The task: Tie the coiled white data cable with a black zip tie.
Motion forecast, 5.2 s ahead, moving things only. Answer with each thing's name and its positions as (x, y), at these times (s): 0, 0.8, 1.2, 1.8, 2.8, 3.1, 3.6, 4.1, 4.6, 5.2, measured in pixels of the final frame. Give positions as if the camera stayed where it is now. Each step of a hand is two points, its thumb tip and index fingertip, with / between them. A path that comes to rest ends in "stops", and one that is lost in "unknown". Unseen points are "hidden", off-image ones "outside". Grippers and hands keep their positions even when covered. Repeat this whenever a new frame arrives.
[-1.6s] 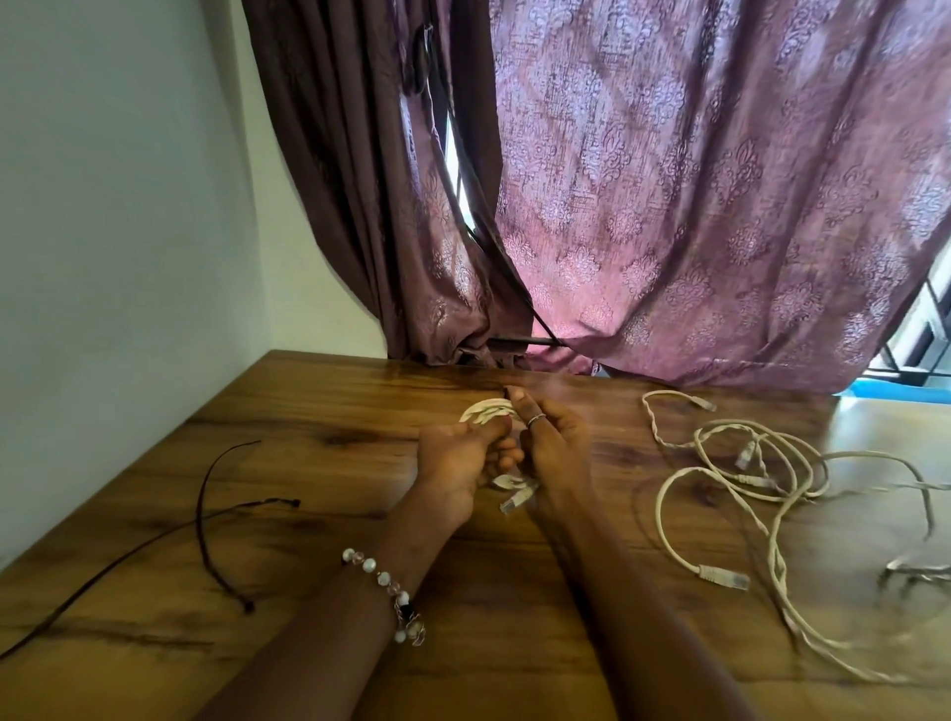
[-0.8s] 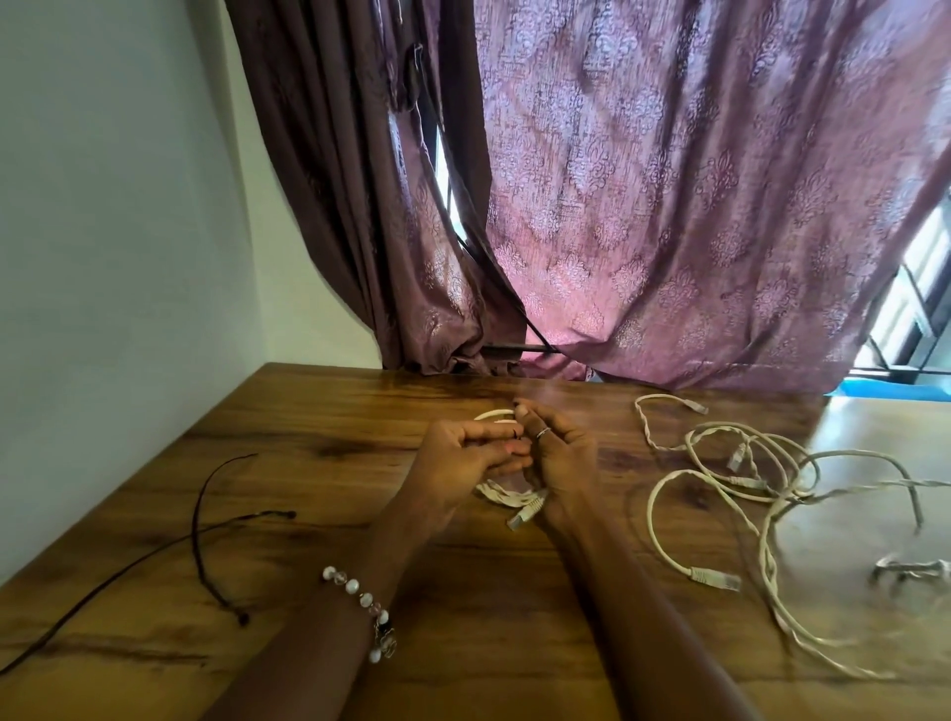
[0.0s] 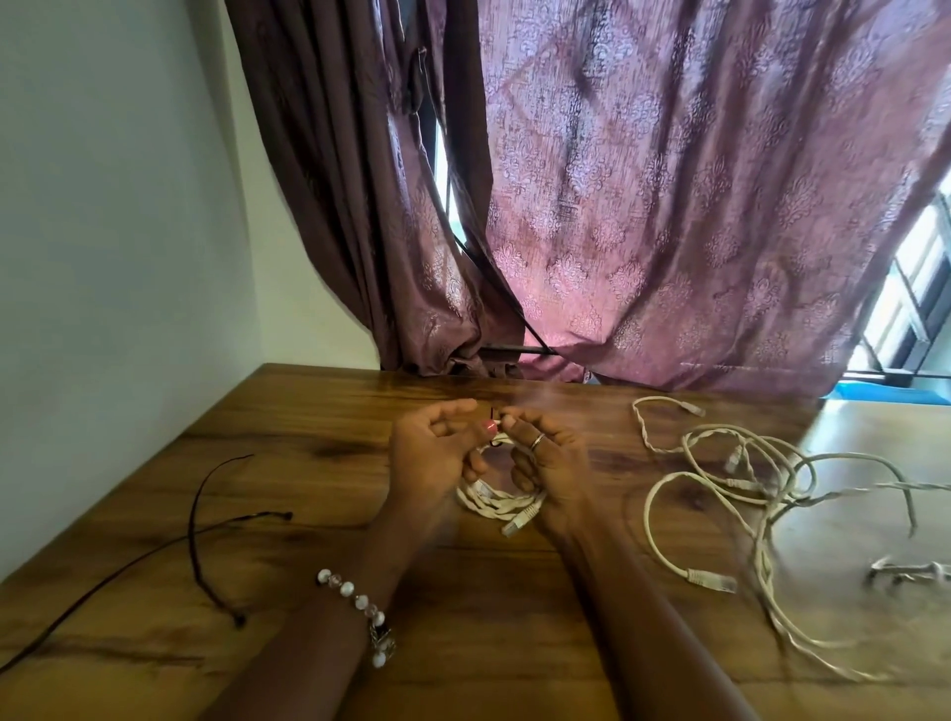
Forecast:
coiled white data cable: (501, 485) (496, 496) (496, 497) (499, 494) (505, 485) (506, 499) (508, 501) (506, 499) (497, 500) (505, 506)
black zip tie: (495, 418) (490, 443) (490, 444) (489, 432) (513, 427) (514, 431) (518, 439) (519, 425) (503, 425) (517, 423)
left hand: (495, 422)/(479, 405) (496, 440)/(472, 413) (494, 439)/(469, 413) (490, 432)/(462, 410) (515, 445)/(515, 431) (513, 428)/(506, 432) (515, 428)/(516, 444) (515, 429)/(520, 439) (502, 435)/(505, 445) (518, 436)/(515, 444)
right hand: (504, 423)/(503, 419) (495, 430)/(490, 421) (494, 432)/(487, 425) (496, 429)/(485, 433) (520, 405)/(514, 417) (508, 411)/(505, 420) (528, 406)/(527, 419) (528, 399)/(524, 419) (508, 423)/(504, 408) (517, 416)/(516, 421)

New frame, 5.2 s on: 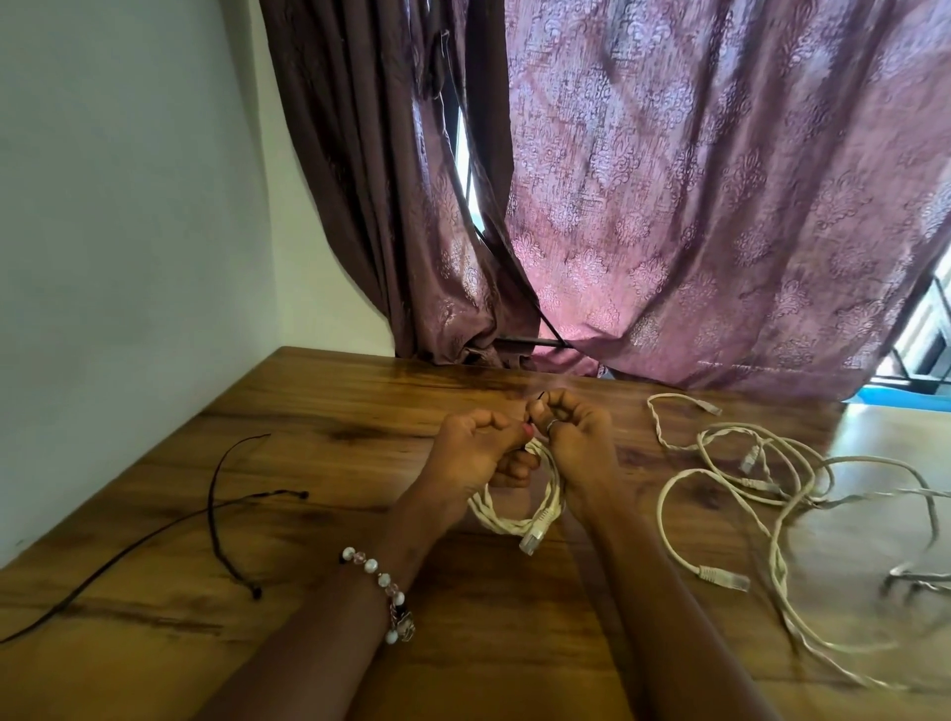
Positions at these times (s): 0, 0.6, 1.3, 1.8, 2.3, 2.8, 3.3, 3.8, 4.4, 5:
coiled white data cable: (517, 495) (516, 474) (520, 484) (526, 484) (531, 490) (527, 484) (536, 490) (534, 478) (542, 484) (526, 447)
black zip tie: (532, 413) (526, 416) (533, 416) (535, 411) (543, 415) (540, 415) (553, 418) (548, 411) (560, 415) (550, 425)
left hand: (532, 427)/(529, 434) (527, 429)/(521, 425) (532, 431)/(535, 431) (525, 418)/(532, 426) (543, 427)/(543, 432) (538, 424)/(539, 415) (547, 431)/(549, 424) (548, 427)/(548, 414) (563, 432)/(560, 425) (557, 434)/(540, 395)
right hand: (531, 407)/(531, 411) (532, 400)/(528, 403) (539, 403)/(535, 405) (539, 398)/(539, 400) (546, 400)/(547, 402) (542, 397)/(539, 396) (559, 402)/(556, 397) (556, 395)/(550, 395) (564, 395)/(564, 396) (564, 413)/(562, 400)

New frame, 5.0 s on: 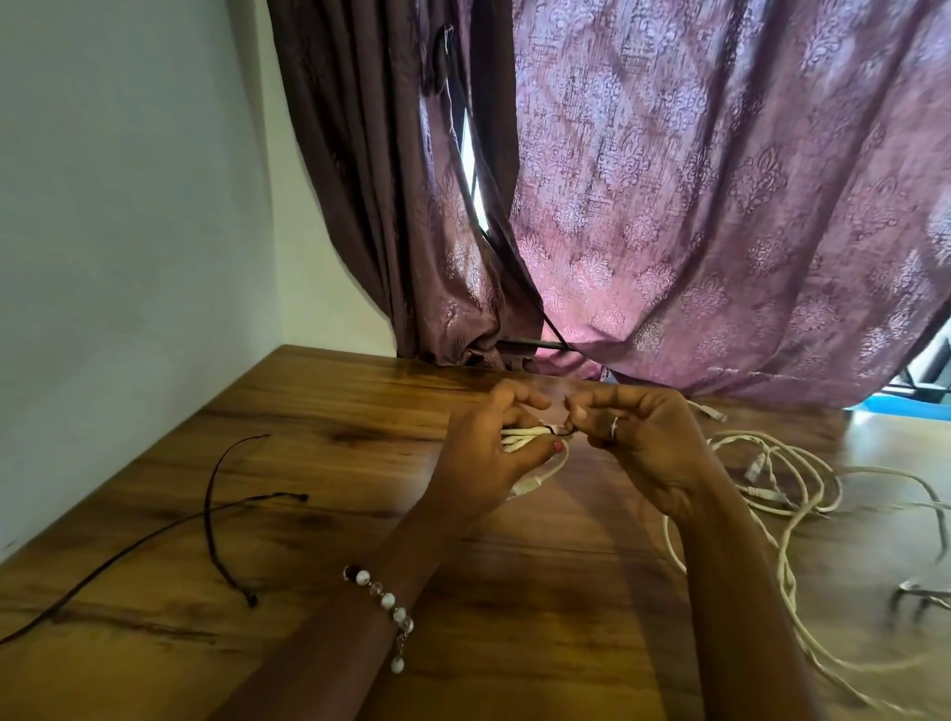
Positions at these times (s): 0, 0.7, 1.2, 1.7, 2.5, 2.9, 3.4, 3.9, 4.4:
coiled white data cable: (532, 453) (521, 431) (516, 431) (508, 426) (509, 432) (507, 434) (503, 431) (500, 443) (500, 456)
black zip tie: (557, 431) (553, 441) (546, 450) (539, 452) (535, 449) (535, 445) (529, 448) (522, 455) (514, 454)
left hand: (564, 441)/(547, 401) (562, 447)/(545, 389) (553, 457)/(548, 394) (548, 456)/(542, 398) (552, 454)/(538, 397) (542, 454)/(534, 401) (539, 456)/(531, 394) (538, 469)/(529, 398) (533, 465)/(515, 383)
right hand: (571, 419)/(569, 406) (565, 455)/(561, 438) (568, 457)/(551, 449) (547, 459)/(538, 454) (552, 445)/(546, 423) (559, 453)/(546, 444) (540, 447)/(531, 445) (537, 453)/(522, 441) (517, 455)/(510, 442)

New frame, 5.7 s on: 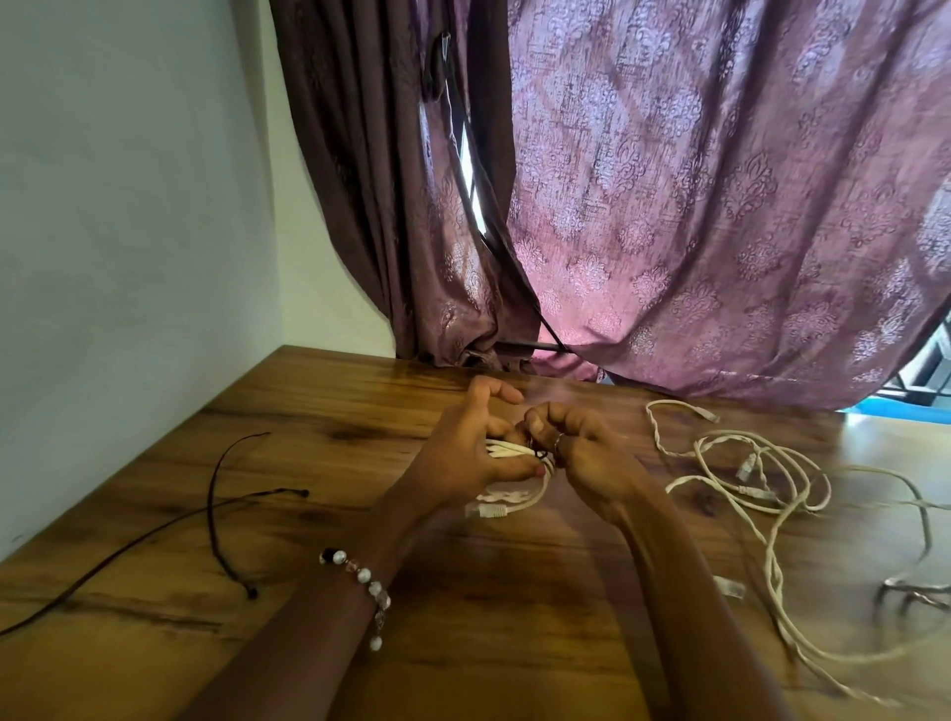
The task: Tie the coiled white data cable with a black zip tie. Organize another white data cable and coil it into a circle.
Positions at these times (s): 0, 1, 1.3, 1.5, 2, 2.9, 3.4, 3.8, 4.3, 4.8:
coiled white data cable: (513, 479) (513, 484) (518, 483) (526, 483) (519, 484) (509, 469) (639, 453) outside outside outside
black zip tie: (538, 449) (537, 455) (536, 444) (540, 445) (533, 441) (519, 434) (648, 410) hidden hidden hidden
smooth white data cable: (739, 492) (739, 492) (739, 492) (739, 492) (739, 492) (739, 492) (739, 492) (739, 492) (739, 492) (791, 530)
left hand: (544, 472)/(519, 403) (544, 475)/(524, 404) (546, 463)/(525, 400) (547, 465)/(541, 430) (537, 458)/(538, 433) (508, 410)/(495, 383) (643, 459)/(630, 431) outside outside (873, 524)/(892, 533)
right hand: (526, 419)/(522, 436) (521, 442)/(523, 413) (523, 432)/(538, 395) (534, 429)/(558, 393) (538, 425)/(568, 396) (528, 452)/(526, 424) (693, 438)/(681, 425) outside outside outside

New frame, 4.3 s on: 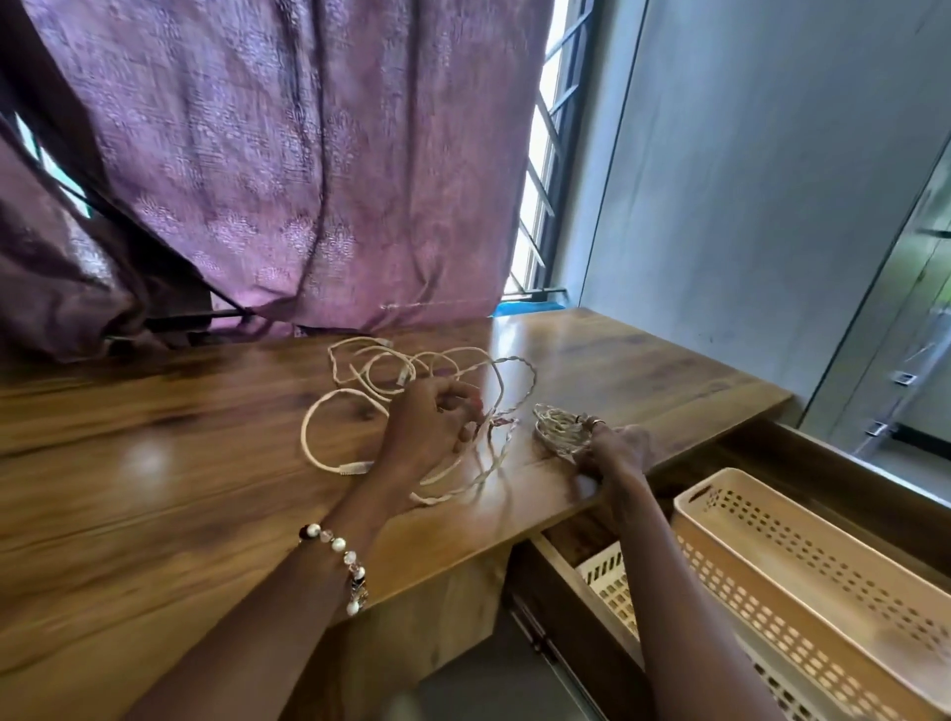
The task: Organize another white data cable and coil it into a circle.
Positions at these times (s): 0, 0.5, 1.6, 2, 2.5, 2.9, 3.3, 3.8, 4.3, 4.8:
long twisted white data cable: (483, 404) (483, 404) (339, 326) (297, 288) (263, 311) (140, 299) (136, 452) (189, 463) (192, 473) (191, 420)
smooth white data cable: (371, 401) (375, 406) (277, 415) (275, 423) (83, 430) (83, 430) (83, 430) (346, 393) (386, 402) (386, 402)
left hand: (474, 405)/(479, 401) (423, 383)/(430, 385) (176, 357)/(178, 352) (198, 457)/(221, 438) (78, 303)/(88, 310) (126, 434)/(73, 384) outside outside (31, 316)/(86, 337) outside/(49, 319)
right hand: (578, 410)/(585, 447) (525, 403)/(520, 442) (434, 290)/(424, 282) (415, 230)/(434, 213) (336, 243)/(343, 233) (238, 217)/(250, 203) (125, 386)/(121, 422) (366, 408)/(352, 418) (209, 390)/(195, 350) (107, 434)/(120, 424)

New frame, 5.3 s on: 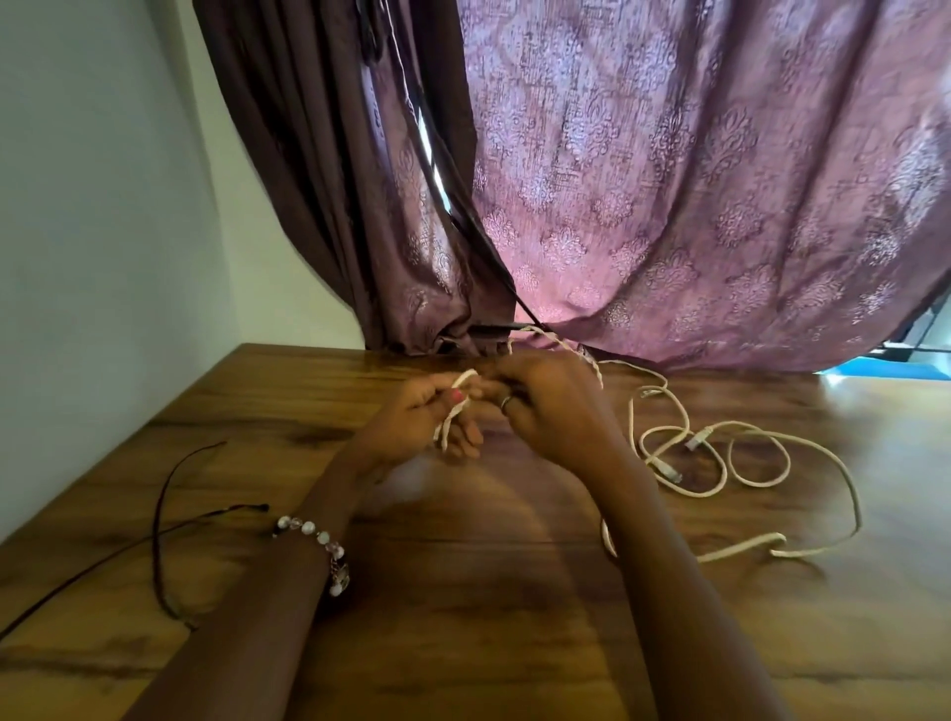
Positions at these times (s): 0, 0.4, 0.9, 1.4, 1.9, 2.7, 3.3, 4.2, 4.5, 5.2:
long twisted white data cable: (490, 387) (467, 336) (426, 402) (463, 405) (450, 413) (453, 404) (453, 420) (381, 378) (390, 415) (463, 415)
left hand: (460, 390)/(485, 386) (417, 336)/(456, 345) (324, 314)/(350, 310) (454, 399)/(465, 422) (443, 366)/(439, 393) (434, 378)/(443, 394) (445, 376)/(481, 406) (285, 313)/(302, 328) (385, 349)/(383, 353) (449, 364)/(445, 391)
right hand: (479, 387)/(479, 388) (515, 362)/(508, 359) (467, 448)/(465, 419) (475, 394)/(500, 378) (457, 397)/(454, 377) (471, 374)/(464, 369) (481, 408)/(466, 397) (485, 431)/(484, 411) (457, 424)/(428, 407) (488, 373)/(474, 388)

